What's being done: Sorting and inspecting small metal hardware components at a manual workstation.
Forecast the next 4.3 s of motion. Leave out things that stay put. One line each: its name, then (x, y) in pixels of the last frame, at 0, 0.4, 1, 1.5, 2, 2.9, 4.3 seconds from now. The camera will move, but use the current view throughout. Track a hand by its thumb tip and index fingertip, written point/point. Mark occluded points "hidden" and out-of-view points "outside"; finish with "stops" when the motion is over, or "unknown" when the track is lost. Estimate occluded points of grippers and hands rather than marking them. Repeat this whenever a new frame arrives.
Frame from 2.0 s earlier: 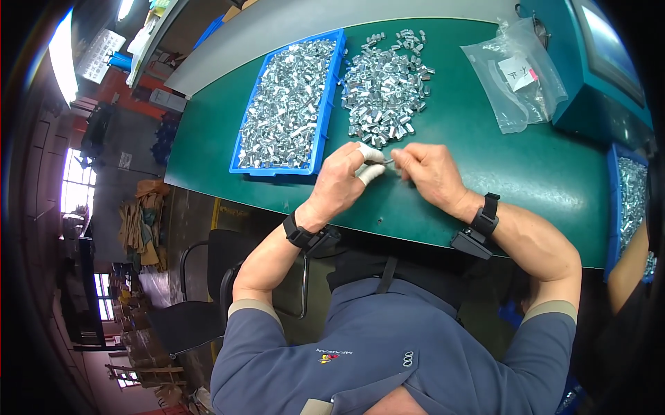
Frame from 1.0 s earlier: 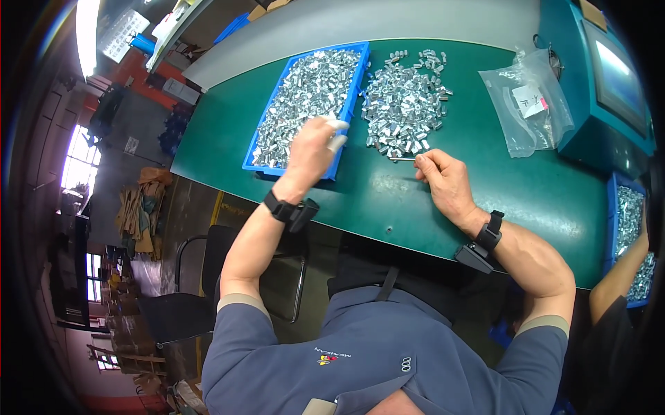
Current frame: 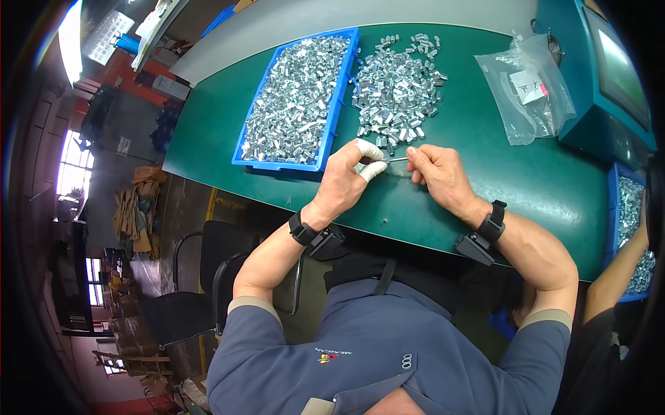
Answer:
thin metal pin tool: (398, 160) (399, 157) (401, 166) (409, 177) (408, 176) (410, 143) (401, 171)
small silver metal sleeve: (386, 161) (387, 159) (391, 170) (398, 178) (395, 177) hidden hidden
small silver metal sleeve: hidden hidden hidden hidden hidden (377, 152) (394, 172)
left hand: (382, 166)/(378, 159) (386, 167)/(381, 158) (385, 173)/(386, 167) (396, 181)/(395, 172) (396, 182)/(393, 172) (376, 162)/(376, 145) (394, 177)/(388, 168)
right hand: (409, 151)/(409, 170) (410, 151)/(409, 166) (409, 154)/(413, 173) (417, 170)/(419, 177) (411, 171)/(415, 183) (429, 135)/(425, 145) (407, 163)/(411, 178)

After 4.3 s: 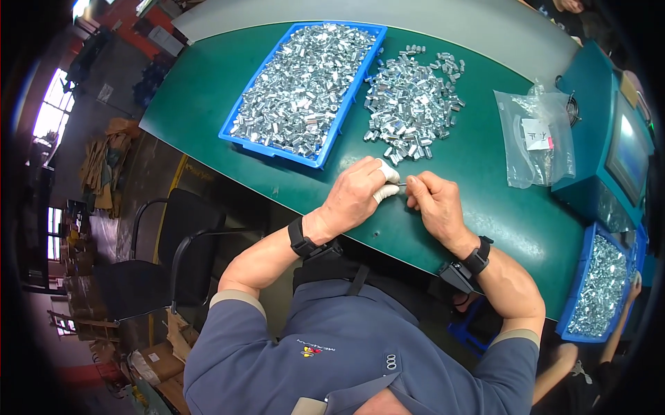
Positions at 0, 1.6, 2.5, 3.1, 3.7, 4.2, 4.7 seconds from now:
thin metal pin tool: (401, 185) (396, 174) (412, 161) (411, 157) (403, 165) (398, 173) (399, 170)
small silver metal sleeve: (395, 185) (380, 175) hidden hidden hidden hidden hidden
left hand: (393, 189)/(391, 180) (378, 181)/(380, 173) (347, 144)/(348, 139) (368, 133)/(366, 122) (382, 169)/(393, 156) (389, 176)/(394, 165) (379, 167)/(381, 159)
right hand: (409, 179)/(409, 193) (412, 171)/(410, 179) (428, 161)/(421, 168) (428, 159)/(420, 166) (418, 166)/(414, 172) (412, 170)/(407, 188) (416, 166)/(409, 187)

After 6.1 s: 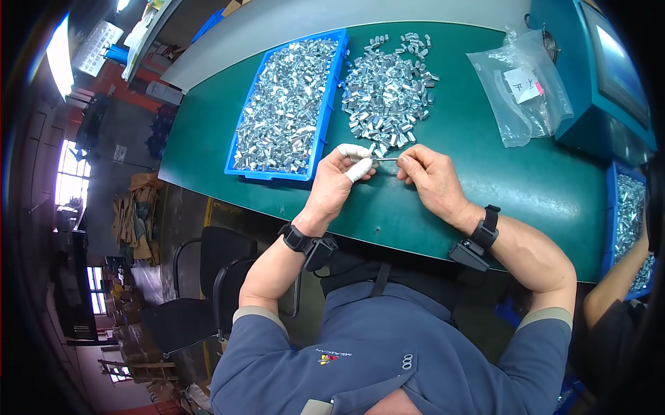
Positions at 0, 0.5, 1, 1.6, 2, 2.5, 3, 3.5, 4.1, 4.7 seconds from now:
thin metal pin tool: (387, 159) (391, 163) (390, 149) (383, 155) (382, 165) (384, 168) (385, 172) (387, 167) (384, 157) (382, 151)
small silver metal sleeve: hidden hidden hidden (361, 166) (364, 168) (372, 168) (377, 171) (380, 165) hidden hidden
left hand: (368, 161)/(368, 155) (379, 165)/(379, 156) (297, 111)/(292, 99) (359, 171)/(359, 160) (362, 175)/(362, 166) (369, 173)/(368, 166) (371, 171)/(372, 165) (376, 170)/(376, 161) (339, 147)/(339, 141) (358, 147)/(357, 138)
right hand: (401, 154)/(399, 168) (396, 157)/(399, 180) (407, 147)/(403, 168) (399, 154)/(399, 171) (397, 162)/(398, 171) (396, 161)/(400, 181) (395, 162)/(402, 191) (394, 160)/(395, 172) (398, 154)/(403, 178) (397, 156)/(400, 170)

